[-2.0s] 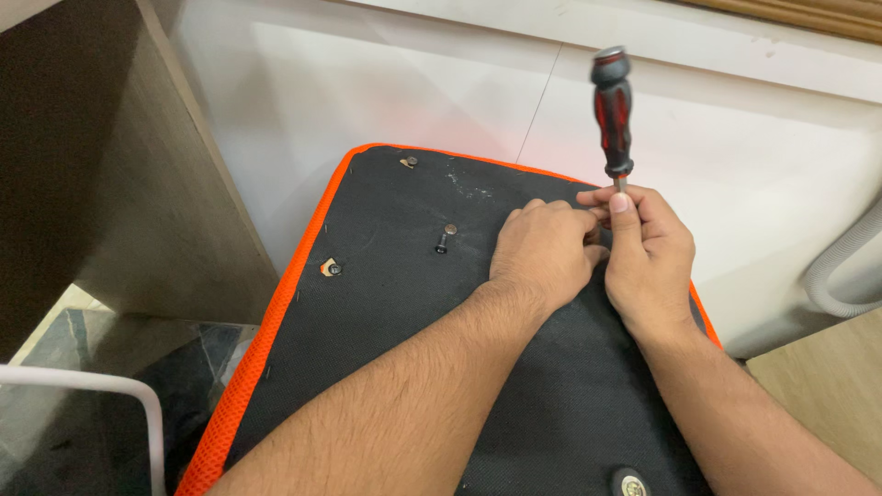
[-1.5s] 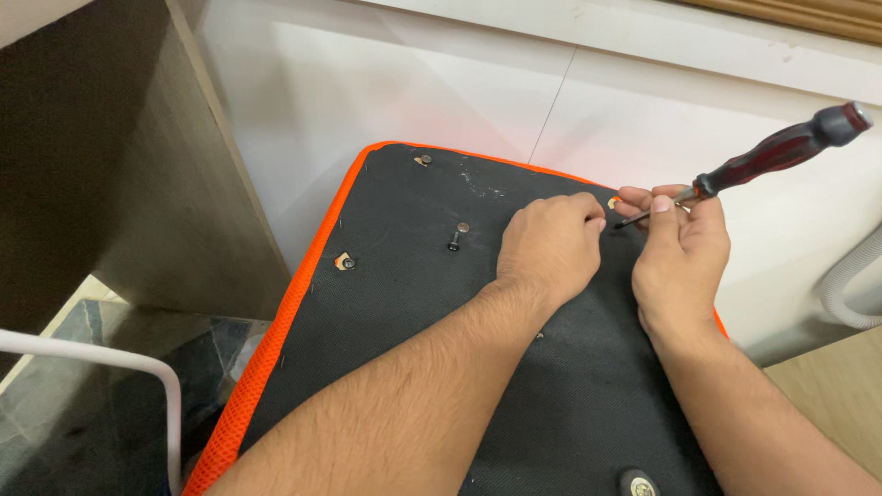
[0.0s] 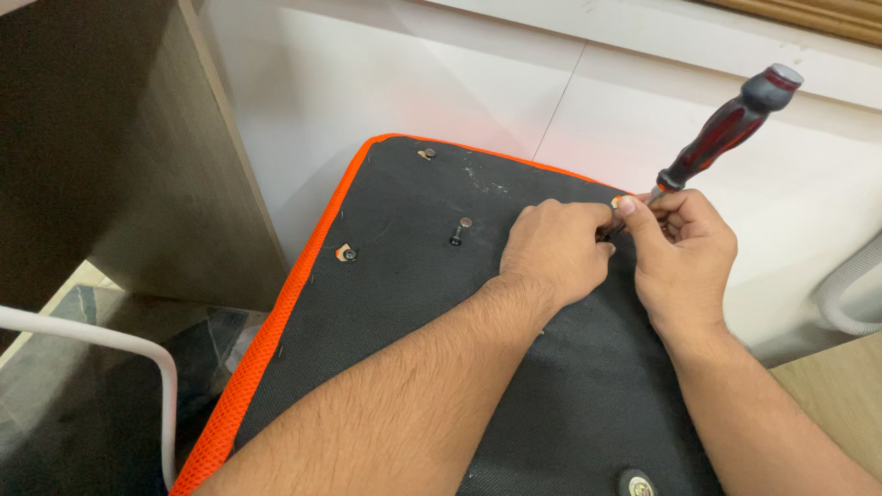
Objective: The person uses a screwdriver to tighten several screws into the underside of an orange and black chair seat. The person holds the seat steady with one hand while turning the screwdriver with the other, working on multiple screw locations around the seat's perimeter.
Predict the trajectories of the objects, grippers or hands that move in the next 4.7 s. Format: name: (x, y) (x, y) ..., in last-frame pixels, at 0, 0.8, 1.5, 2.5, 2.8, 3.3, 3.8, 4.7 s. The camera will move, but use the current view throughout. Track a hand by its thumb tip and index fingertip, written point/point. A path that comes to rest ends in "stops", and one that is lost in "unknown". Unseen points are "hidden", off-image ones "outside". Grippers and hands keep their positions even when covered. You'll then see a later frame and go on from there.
red and black screwdriver: (703, 149) (704, 144) (681, 138) (700, 140) (688, 141) (684, 138) (706, 147) (658, 140)
right hand: (629, 201)/(639, 211) (639, 207)/(632, 204) (619, 200)/(625, 205) (635, 201)/(620, 220) (623, 201)/(619, 207) (626, 201)/(613, 203) (629, 195)/(634, 210) (618, 204)/(622, 206)

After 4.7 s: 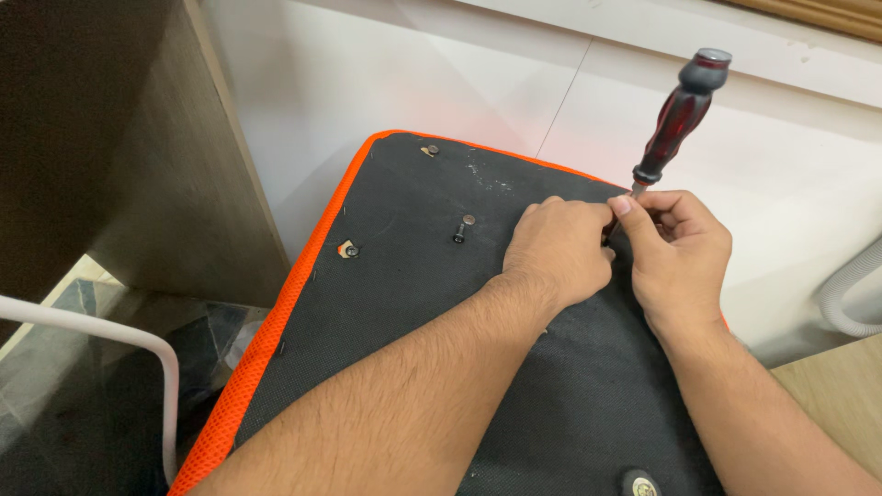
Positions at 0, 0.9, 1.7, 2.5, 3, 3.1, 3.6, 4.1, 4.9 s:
red and black screwdriver: (666, 138) (709, 150) (707, 150) (702, 145) (722, 167) (704, 153) (694, 146) (675, 142) (685, 146)
left hand: (609, 257)/(603, 239) (607, 255)/(603, 242) (611, 243)/(616, 231) (610, 237)/(609, 229) (609, 246)/(609, 232) (616, 242)/(612, 234) stops
right hand: (624, 202)/(627, 204) (632, 199)/(637, 218) (638, 196)/(616, 203) (642, 201)/(624, 203) (639, 196)/(618, 193) (629, 200)/(617, 205) (635, 202)/(617, 205) (623, 202)/(621, 210) (633, 203)/(619, 212)

